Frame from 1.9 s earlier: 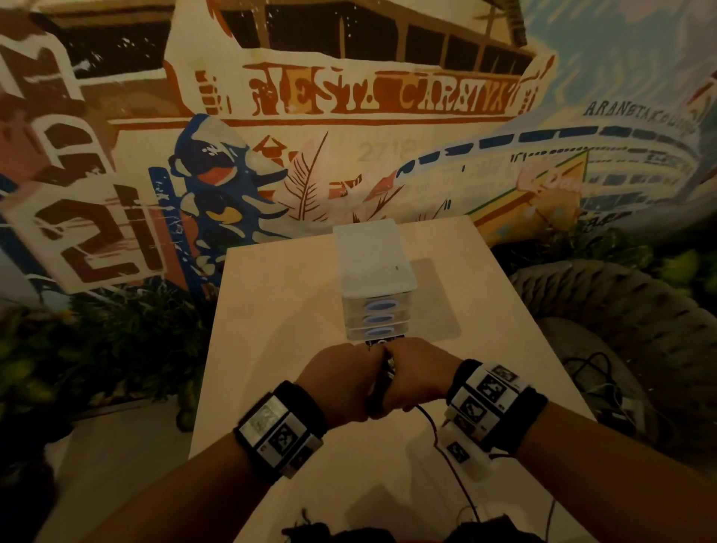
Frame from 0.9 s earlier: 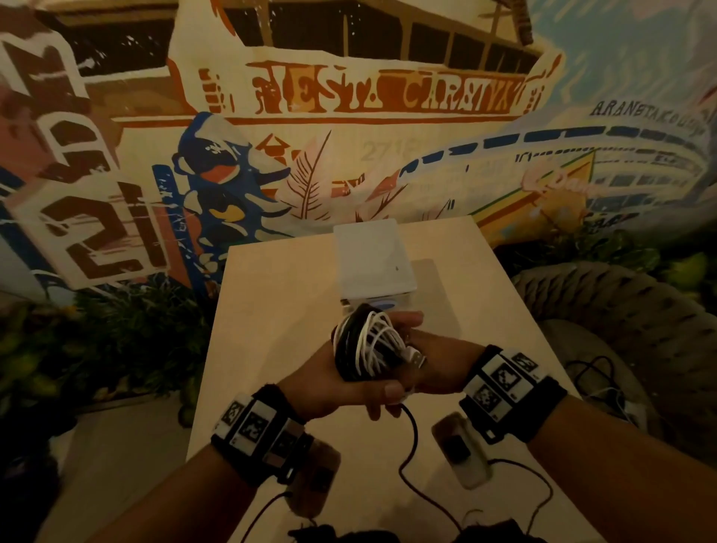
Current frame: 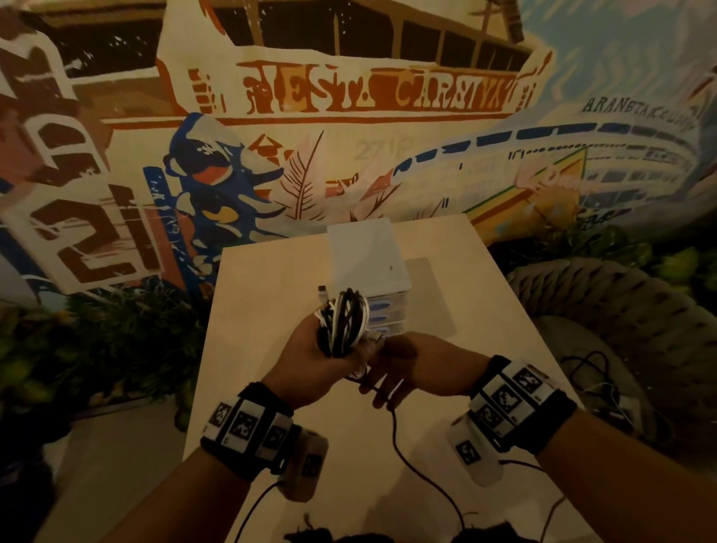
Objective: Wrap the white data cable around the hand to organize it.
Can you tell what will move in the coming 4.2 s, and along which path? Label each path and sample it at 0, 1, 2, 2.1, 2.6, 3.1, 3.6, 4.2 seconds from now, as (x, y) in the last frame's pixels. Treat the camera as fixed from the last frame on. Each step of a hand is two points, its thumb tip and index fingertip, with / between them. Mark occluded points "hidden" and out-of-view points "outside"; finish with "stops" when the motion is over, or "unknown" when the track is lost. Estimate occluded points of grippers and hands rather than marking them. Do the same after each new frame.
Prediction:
bundle of black and white data cables: (344, 329) (339, 323) (387, 407) (372, 396) (349, 407) (345, 375) (369, 333) (316, 346)
left hand: (372, 344)/(368, 336) (351, 345)/(357, 317) (372, 405)/(373, 377) (364, 406)/(366, 379) (352, 422)/(354, 374) (336, 406)/(353, 309) (315, 376)/(322, 365) (348, 352)/(360, 331)
right hand: (367, 357)/(357, 370) (369, 382)/(381, 399) (363, 426)/(364, 411) (357, 435)/(351, 392) (340, 441)/(347, 434) (351, 412)/(348, 400) (365, 369)/(364, 364) (316, 397)/(297, 347)

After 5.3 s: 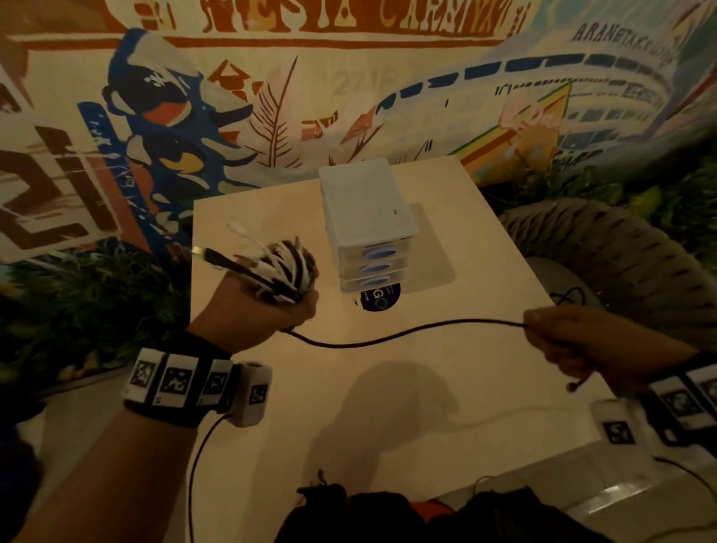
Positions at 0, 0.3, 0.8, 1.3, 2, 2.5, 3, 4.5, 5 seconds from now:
bundle of black and white data cables: (278, 275) (332, 337) (344, 353) (377, 365) (363, 359) (372, 312) (359, 297) (381, 328) (379, 353)
left hand: (314, 294)/(321, 283) (356, 372)/(328, 362) (322, 379)/(330, 345) (356, 376)/(352, 356) (357, 389)/(349, 353) (366, 354)/(339, 258) (400, 338)/(383, 257) (377, 350)/(379, 312) (381, 374)/(372, 355)
right hand: (521, 313)/(545, 345) (516, 290)/(521, 322) (477, 319)/(489, 346) (340, 346)/(301, 252) (365, 396)/(369, 386) (386, 356)/(389, 347) (359, 344)/(350, 335) (401, 288)/(432, 332) (377, 391)/(377, 338)

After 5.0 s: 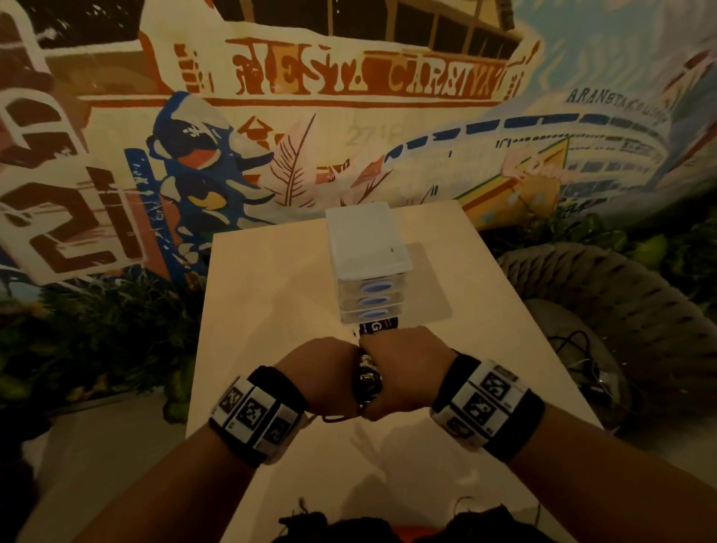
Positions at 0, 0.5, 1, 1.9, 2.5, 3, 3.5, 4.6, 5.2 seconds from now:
bundle of black and white data cables: (366, 378) (362, 383) (372, 342) (350, 333) (320, 310) (362, 348) (339, 348) (347, 338) (366, 358)
left hand: (367, 398)/(361, 381) (364, 418)/(384, 347) (357, 354)/(325, 294) (381, 349)/(392, 323) (356, 320)/(347, 316) (363, 379)/(365, 375) (366, 356)/(360, 349) (376, 327)/(380, 320) (391, 361)/(394, 344)
right hand: (361, 413)/(364, 363) (361, 416)/(375, 396) (373, 371)/(374, 367) (344, 385)/(326, 365) (372, 370)/(373, 384) (389, 348)/(381, 363) (366, 354)/(376, 325) (372, 332)/(379, 335) (346, 325)/(329, 283)

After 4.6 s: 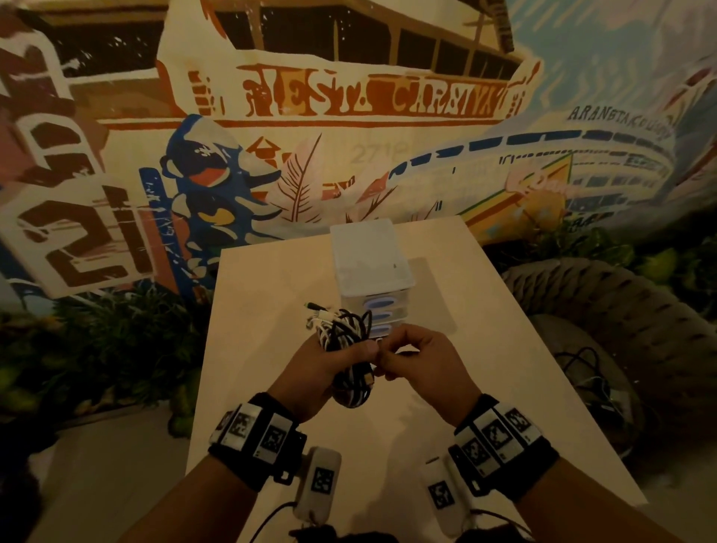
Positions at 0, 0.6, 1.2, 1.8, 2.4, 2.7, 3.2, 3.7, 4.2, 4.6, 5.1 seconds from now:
bundle of black and white data cables: (347, 355) (366, 375) (358, 352) (354, 367) (354, 354) (348, 343) (356, 348) (351, 348) (346, 354) (342, 349) (339, 273)
left hand: (376, 345)/(380, 338) (392, 379)/(395, 362) (382, 372)/(366, 324) (373, 397)/(365, 350) (375, 381)/(370, 318) (366, 363)/(367, 317) (372, 371)/(372, 342) (363, 370)/(361, 348) (353, 382)/(353, 353) (353, 376)/(365, 329) (350, 292)/(353, 262)
right hand: (372, 350)/(380, 353) (347, 342)/(330, 301) (360, 328)/(358, 306) (361, 341)/(355, 351) (367, 324)/(354, 331) (381, 314)/(353, 313) (378, 316)/(368, 287) (390, 335)/(367, 305) (359, 325)/(354, 321) (358, 317)/(353, 320) (409, 351)/(392, 354)

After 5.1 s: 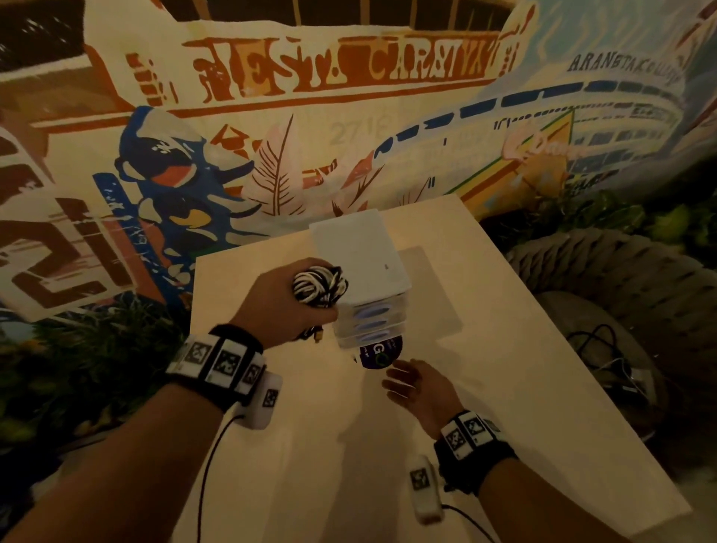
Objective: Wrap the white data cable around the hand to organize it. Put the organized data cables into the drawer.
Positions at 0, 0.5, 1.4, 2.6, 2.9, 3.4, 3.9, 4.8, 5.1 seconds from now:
bundle of black and white data cables: (318, 290) (350, 279) (357, 279) (402, 356) (393, 351) (371, 349) (367, 363) stops
clear plastic drawer with blue handle: (371, 337) (378, 328) (394, 372) (385, 380) stops
left hand: (334, 311)/(334, 275) (350, 312)/(354, 278) (360, 310)/(356, 284) (410, 377)/(374, 349) (392, 371)/(390, 364) (389, 393)/(385, 363) (349, 337)/(354, 347) (343, 300)/(323, 271) (342, 300)/(323, 272)
right hand: (411, 363)/(392, 367) (385, 344)/(374, 342) (406, 417)/(395, 409) (416, 370)/(420, 347) (394, 364)/(389, 352) (376, 403)/(380, 352) (373, 388)/(380, 347) (368, 381)/(369, 355) (369, 382)/(368, 352)

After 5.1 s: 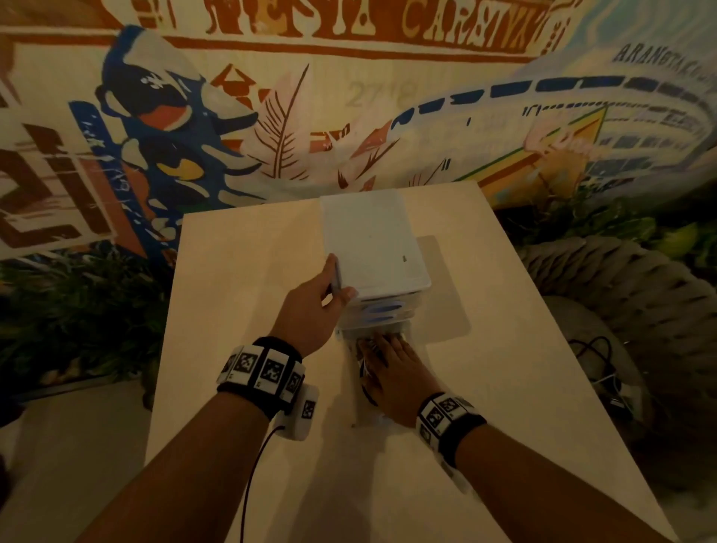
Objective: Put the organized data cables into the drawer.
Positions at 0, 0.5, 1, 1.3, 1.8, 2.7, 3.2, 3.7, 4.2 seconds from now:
bundle of black and white data cables: (371, 360) (383, 365) (383, 365) (383, 365) (366, 345) (372, 342) (379, 340) hidden hidden
clear plastic drawer with blue handle: (380, 378) (380, 378) (388, 378) (382, 357) (376, 355) (376, 355) (380, 351) (376, 330) (374, 327)
right hand: (364, 376)/(366, 342) (435, 393)/(436, 410) (399, 413)/(386, 415) (395, 388)/(383, 384) (371, 358)/(368, 339) (370, 366)/(367, 334) (398, 383)/(383, 374) (390, 335)/(379, 327) (397, 357)/(386, 361)

